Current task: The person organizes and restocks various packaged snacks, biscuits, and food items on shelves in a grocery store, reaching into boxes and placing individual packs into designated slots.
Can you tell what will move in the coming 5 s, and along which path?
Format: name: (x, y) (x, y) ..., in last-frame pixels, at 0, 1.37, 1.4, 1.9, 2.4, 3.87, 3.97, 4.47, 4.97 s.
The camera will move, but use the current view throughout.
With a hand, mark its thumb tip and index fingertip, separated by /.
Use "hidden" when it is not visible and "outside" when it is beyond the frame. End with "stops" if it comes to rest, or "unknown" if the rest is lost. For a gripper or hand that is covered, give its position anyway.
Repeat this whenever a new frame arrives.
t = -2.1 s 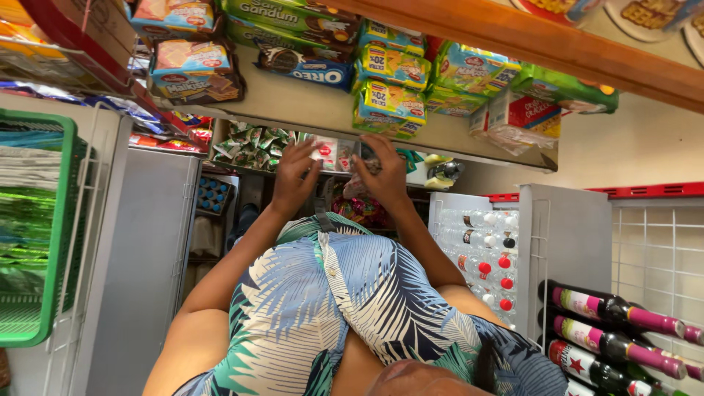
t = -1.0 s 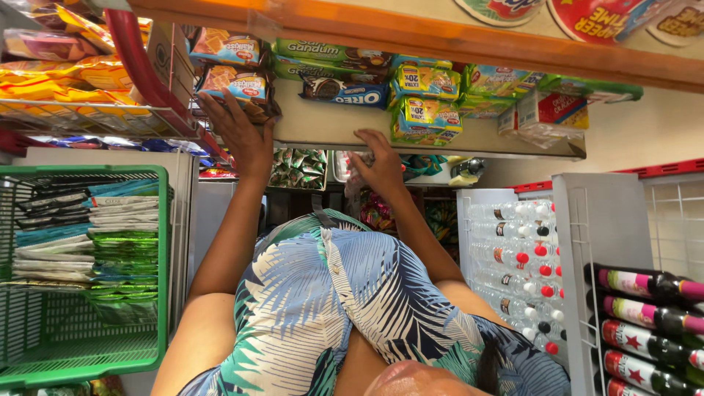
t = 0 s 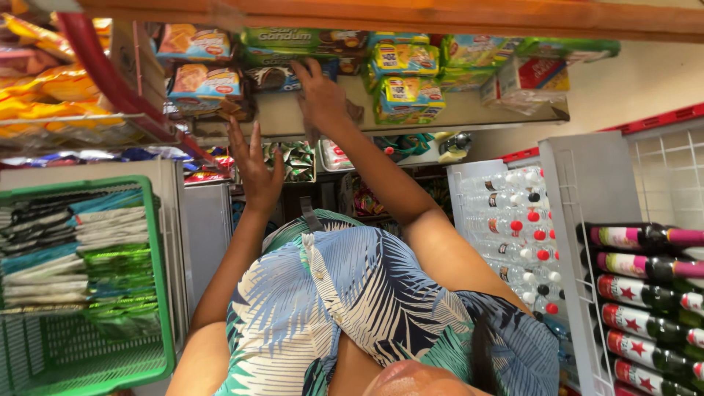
brownish patterned cleaning cloth: (352, 112) (465, 106) (461, 107) (449, 154) (432, 130) (483, 86) (479, 76) (479, 69) (439, 75)
green Malkist cracker pack: (479, 51) (479, 51) (479, 51) (479, 51) (479, 51) (460, 47) (454, 43) (457, 39) (420, 35)
blue Oreo pack: (288, 77) (305, 76) stops
left hand: (278, 149)/(255, 123) (372, 133)/(357, 101) (373, 132)/(357, 99) (383, 154)/(371, 121) (371, 172)/(371, 146) (378, 168)/(384, 146) (375, 171)/(381, 148) stops
right hand: (302, 95)/(297, 64) (460, 107)/(480, 97) (451, 111)/(470, 97) (458, 156)/(443, 143) (445, 142)/(435, 121) (466, 52)/(473, 32) (468, 43)/(470, 31) (460, 50)/(467, 28) (413, 50)/(424, 26)

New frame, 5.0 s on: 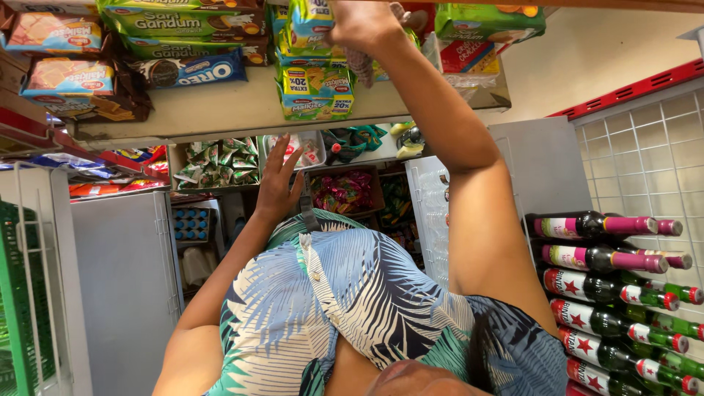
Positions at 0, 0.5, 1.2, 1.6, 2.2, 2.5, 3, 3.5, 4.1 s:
brownish patterned cleaning cloth: (361, 66) (376, 77) (394, 97) (412, 133) (378, 200) (396, 82) (392, 65) (369, 131) (384, 189)
green Malkist cracker pack: (312, 24) (333, 41) stops
green Malkist cracker pack: (380, 70) (375, 67) (369, 62) (375, 98) (331, 192) (327, 193) stops
left hand: (301, 173)/(300, 148) (297, 176)/(295, 154) (297, 183)/(298, 161) (299, 184)/(298, 161) (328, 208)/(313, 168) (322, 207)/(304, 169) (322, 206)/(303, 169) (322, 206)/(305, 169) (313, 199)/(297, 166)
right hand: (328, 41)/(338, 14) (356, 35)/(369, 17) (376, 77)/(367, 31) (385, 114)/(381, 74) (355, 174)/(351, 148) (388, 82)/(398, 74) (396, 78)/(393, 64) (388, 140)/(379, 134) (383, 174)/(375, 167)

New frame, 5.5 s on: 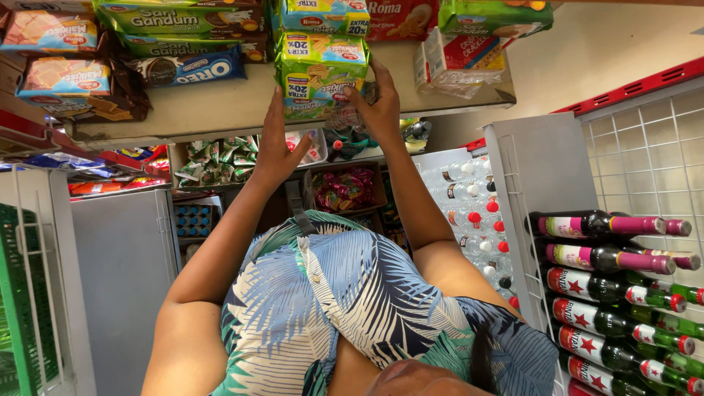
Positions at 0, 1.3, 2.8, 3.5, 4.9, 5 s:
brownish patterned cleaning cloth: (350, 112) (374, 107) (341, 227) (388, 189) (488, 134) (478, 145)
pair of green Sari Gandum biscuit packs: (495, 17) hidden hidden hidden (537, 37) (519, 47)
left hand: (311, 136)/(277, 90) (306, 170)/(287, 135) outside (307, 316)/(397, 274) (438, 112)/(433, 45) (427, 114)/(419, 50)
right hand: (346, 89)/(372, 53) (385, 87)/(392, 81) (350, 230)/(349, 223) (411, 179)/(407, 170) (535, 94)/(549, 80) (521, 112)/(543, 93)

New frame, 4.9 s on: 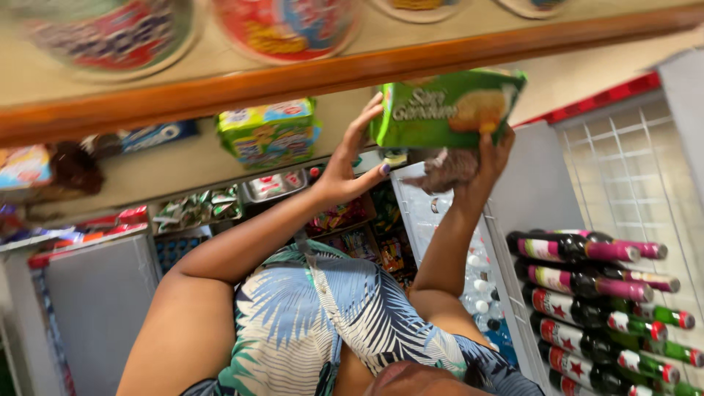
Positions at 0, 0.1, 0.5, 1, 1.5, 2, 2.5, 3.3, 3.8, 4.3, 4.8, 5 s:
brownish patterned cleaning cloth: (445, 171) (436, 184) (379, 224) (281, 238) (246, 269) (314, 282) (361, 200) (390, 152) (408, 151) (383, 257) (397, 241) (415, 199)
pair of green Sari Gandum biscuit packs: (449, 110) (436, 121) (330, 182) (178, 247) (143, 268) (235, 247) (278, 236) (291, 228) (304, 224) (321, 223) (339, 210) (366, 149)
left hand: (386, 162)/(371, 102) (375, 166)/(359, 107) (294, 217)/(279, 167) (155, 283)/(143, 248) (124, 299)/(114, 267) (207, 272)/(195, 226) (240, 253)/(239, 220) (257, 250)/(250, 221) (274, 243)/(267, 213) (304, 242)/(292, 205) (312, 244)/(299, 195) (277, 226)/(260, 198)
right hand: (484, 131)/(497, 115) (471, 151)/(491, 128) (383, 196)/(405, 153) (258, 203)/(243, 185) (220, 262)/(198, 212) (292, 267)/(294, 219) (361, 167)/(365, 146) (421, 134)/(401, 116) (439, 127)/(426, 127) (348, 242)/(344, 187) (362, 224)/(362, 181) (382, 182)/(389, 130)

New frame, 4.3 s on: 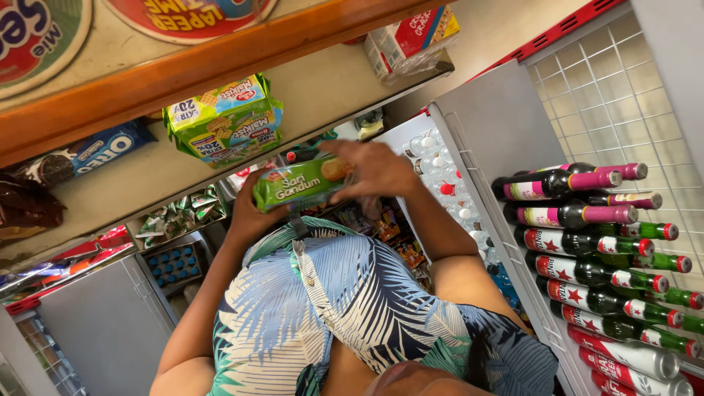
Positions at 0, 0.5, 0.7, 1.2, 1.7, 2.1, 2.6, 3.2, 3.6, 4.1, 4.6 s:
brownish patterned cleaning cloth: (372, 206) (384, 188) (395, 141) (378, 84) (367, 78) (347, 76) (324, 109) (321, 104) (392, 114) (377, 105) (382, 104)
pair of green Sari Gandum biscuit packs: (305, 183) (317, 166) (332, 95) (311, 55) (307, 55) (294, 56) (309, 63) stops
left hand: (291, 208)/(273, 171) (299, 206)/(276, 156) (259, 192)/(236, 165) (240, 188)/(204, 163) (242, 189)/(215, 162) (242, 190)/(220, 165) (244, 193)/(226, 171) (254, 197)/(239, 177) (261, 200)/(252, 181) (270, 199)/(266, 178) (279, 198)/(277, 179)
right hand: (335, 197)/(321, 141) (347, 177)/(339, 133) (358, 128)/(357, 71) (347, 72)/(341, 22) (339, 66)/(323, 17) (319, 56)/(310, 20) (329, 71)/(338, 74) (301, 129)/(297, 121) (407, 101)/(402, 99) (390, 71)/(395, 76) (397, 74)/(400, 89)

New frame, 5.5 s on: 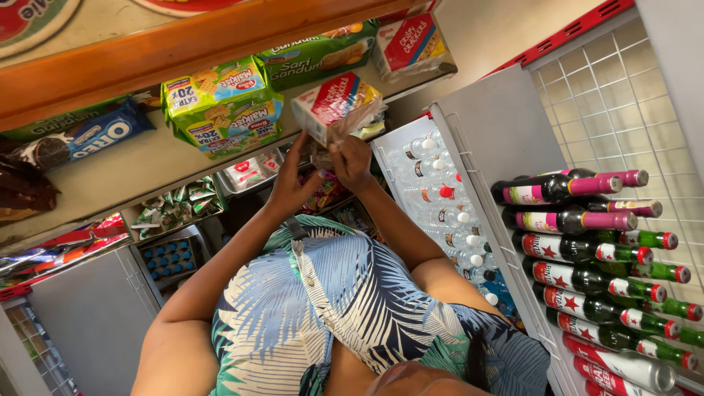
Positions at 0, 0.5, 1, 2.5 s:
brownish patterned cleaning cloth: (324, 161) (323, 165) (352, 132) (149, 132)
red and white Crispy Crackers pack: (338, 107) (322, 93) (325, 89) (325, 82)
left hand: (322, 175)/(304, 131) (319, 175)/(311, 138) (323, 161)/(317, 124) (191, 214)/(134, 195)
right hand: (333, 144)/(331, 142) (322, 145)/(327, 137) (353, 108)/(367, 88) (179, 185)/(165, 159)

